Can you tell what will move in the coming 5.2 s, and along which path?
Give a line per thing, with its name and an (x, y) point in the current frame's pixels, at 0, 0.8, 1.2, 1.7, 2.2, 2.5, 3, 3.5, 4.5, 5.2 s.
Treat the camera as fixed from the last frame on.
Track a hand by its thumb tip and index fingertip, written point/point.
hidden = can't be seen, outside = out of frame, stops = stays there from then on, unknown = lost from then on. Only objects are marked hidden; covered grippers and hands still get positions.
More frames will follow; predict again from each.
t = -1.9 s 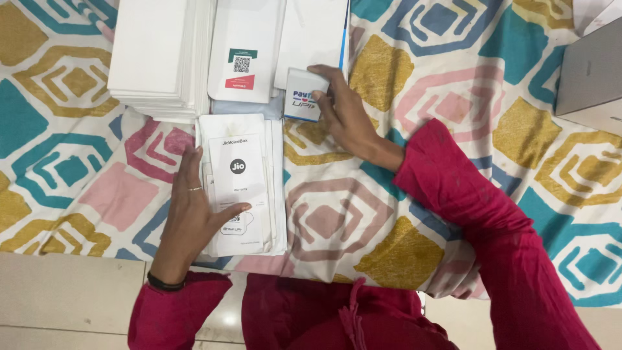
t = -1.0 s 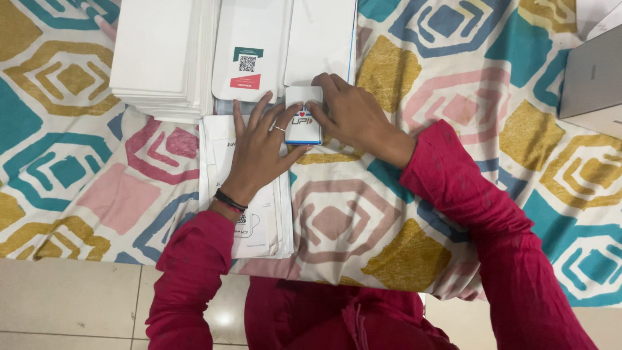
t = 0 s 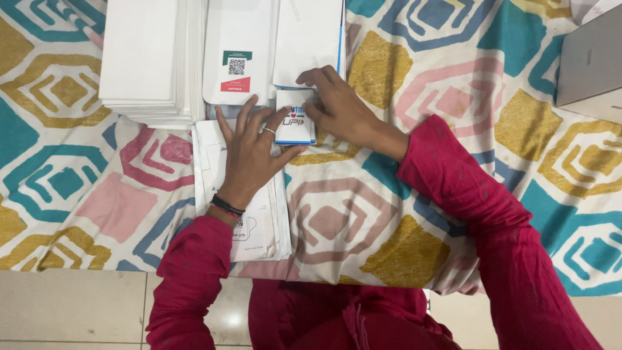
stack of glossy white cards: (308, 34) (308, 34) (308, 34) (312, 25) (312, 23) (314, 17) (314, 25) stops
tall stack of white envelopes: (146, 47) (146, 47) (146, 47) (146, 47) (146, 47) (146, 47) (146, 47) (146, 47) (153, 8) (158, 35)
left hand: (304, 151)/(287, 111) (279, 118)/(275, 79) (263, 112)/(261, 58) (310, 87)/(314, 36) (320, 95)/(339, 35) (330, 89)/(339, 39) (327, 90)/(335, 48) outside (167, 20)/outside (184, 33)/outside
right hand: (307, 107)/(301, 81) (299, 107)/(293, 90) (302, 114)/(296, 98) (361, 44)/(364, 21) (362, 45)/(364, 26) (362, 44)/(364, 24) (364, 48)/(365, 35) (363, 50)/(363, 36) (365, 50)/(367, 35) (359, 45)/(358, 32)

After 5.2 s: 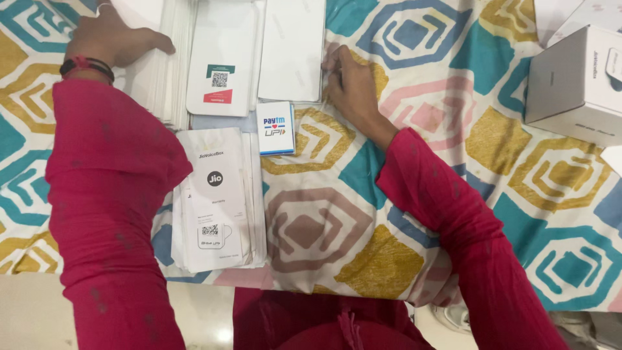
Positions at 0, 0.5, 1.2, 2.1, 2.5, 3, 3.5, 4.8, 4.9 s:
tall stack of white envelopes: (141, 53) (138, 59) (120, 64) (103, 67) (116, 62) (112, 41) (120, 41) (137, 54) (137, 56)
left hand: (167, 52)/(101, 12) (163, 43)/(126, 27) (29, 137)/(18, 92) (16, 80)/(59, 45) (55, 81)/(73, 43) (25, 108)/(57, 65) (56, 100)/(75, 67) (188, 141)/(161, 114) (185, 138)/(164, 109)
right hand: (333, 70)/(331, 58) (334, 68)/(333, 58) (234, 61)/(231, 48) (144, 79)/(172, 65) (132, 84)/(176, 67) (122, 85)/(169, 58) (131, 85)/(169, 57) (164, 20)/outside (193, 50)/(209, 30)

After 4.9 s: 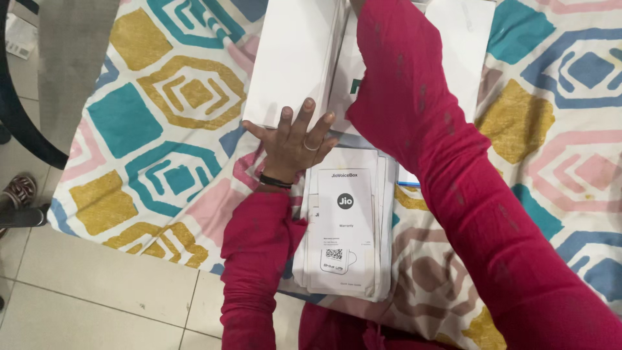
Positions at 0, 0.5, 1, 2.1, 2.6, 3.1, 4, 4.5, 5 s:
tall stack of white envelopes: (294, 58) (278, 63) (285, 58) (312, 41) stops
left hand: (333, 142)/(329, 114) (328, 135)/(326, 109) (318, 144)/(297, 101) (257, 14)/outside (290, 28)/(269, 1) (619, 269)/outside outside outside (561, 122)/(525, 72)
right hand: (336, 53)/(351, 32) (312, 14)/(328, 1) unknown

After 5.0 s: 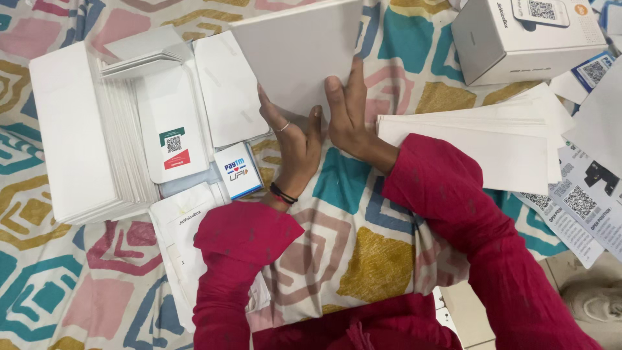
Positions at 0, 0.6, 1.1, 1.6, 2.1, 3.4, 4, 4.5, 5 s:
bundle of white envelopes: (301, 58) (262, 77) (28, 156) (58, 147) (63, 152) hidden hidden hidden hidden
bundle of white envelopes: (471, 151) (471, 151) (471, 151) (471, 151) (471, 151) (471, 151) (454, 141) (450, 145) (480, 146)
left hand: (317, 114)/(262, 93) (296, 117)/(197, 86) (73, 163)/(8, 158) (85, 171)/(23, 158) (96, 168)/(31, 151) (156, 113)/(104, 87) (388, 182)/(380, 138) (403, 185)/(405, 144) (402, 167)/(403, 154)
right hand: (332, 80)/(335, 57) (310, 101)/(315, 59) (278, 99)/(282, 74) (278, 124)/(280, 97) (279, 127)/(281, 97) (300, 141)/(289, 100) (401, 143)/(389, 96) (392, 140)/(377, 101) (394, 141)/(377, 104)

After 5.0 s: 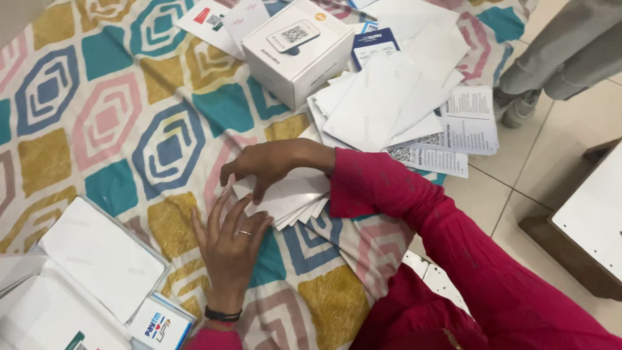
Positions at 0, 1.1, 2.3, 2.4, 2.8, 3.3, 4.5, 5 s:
bundle of white envelopes: (296, 192) (253, 200) outside outside outside (34, 272) outside outside
left hand: (276, 224)/(268, 213) (261, 223)/(252, 218) (32, 273)/(33, 233) (44, 266)/(22, 237) (91, 226)/(52, 221) (133, 212)/(83, 214) (140, 250)/outside outside
right hand: (260, 202)/(224, 181) (247, 199)/(219, 176) (78, 202)/(70, 129) (82, 206)/(64, 148) (104, 180)/(101, 166) (141, 185)/(128, 151) (127, 178)/(97, 169) (146, 222)/(131, 197)

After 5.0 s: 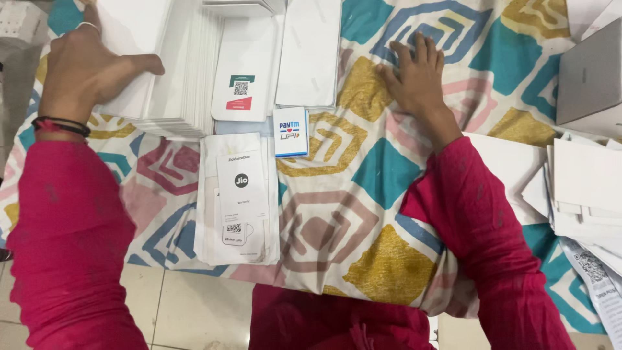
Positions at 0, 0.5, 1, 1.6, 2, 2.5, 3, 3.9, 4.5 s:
tall stack of white envelopes: (170, 68) (170, 68) (170, 68) (173, 61) (180, 56) (174, 49) (182, 45) (177, 50) (177, 50)
bundle of white envelopes: (131, 44) (152, 43) (156, 53) (159, 52) hidden hidden hidden hidden hidden
left hand: (159, 72)/(94, 25) (176, 75)/(117, 44) (184, 80)/(126, 54) (184, 70)/(116, 28) (196, 18)/outside (191, 10)/(181, 29) (198, 20)/(197, 33) (373, 168)/(370, 102) (390, 183)/(399, 142)
right hand: (382, 69)/(397, 41) (382, 75)/(396, 48) (380, 77)/(395, 50) (382, 76)/(395, 50) (386, 74)/(399, 47) (386, 69)/(401, 43) (389, 70)/(404, 43) (448, 149)/(446, 94) (468, 197)/(466, 128)

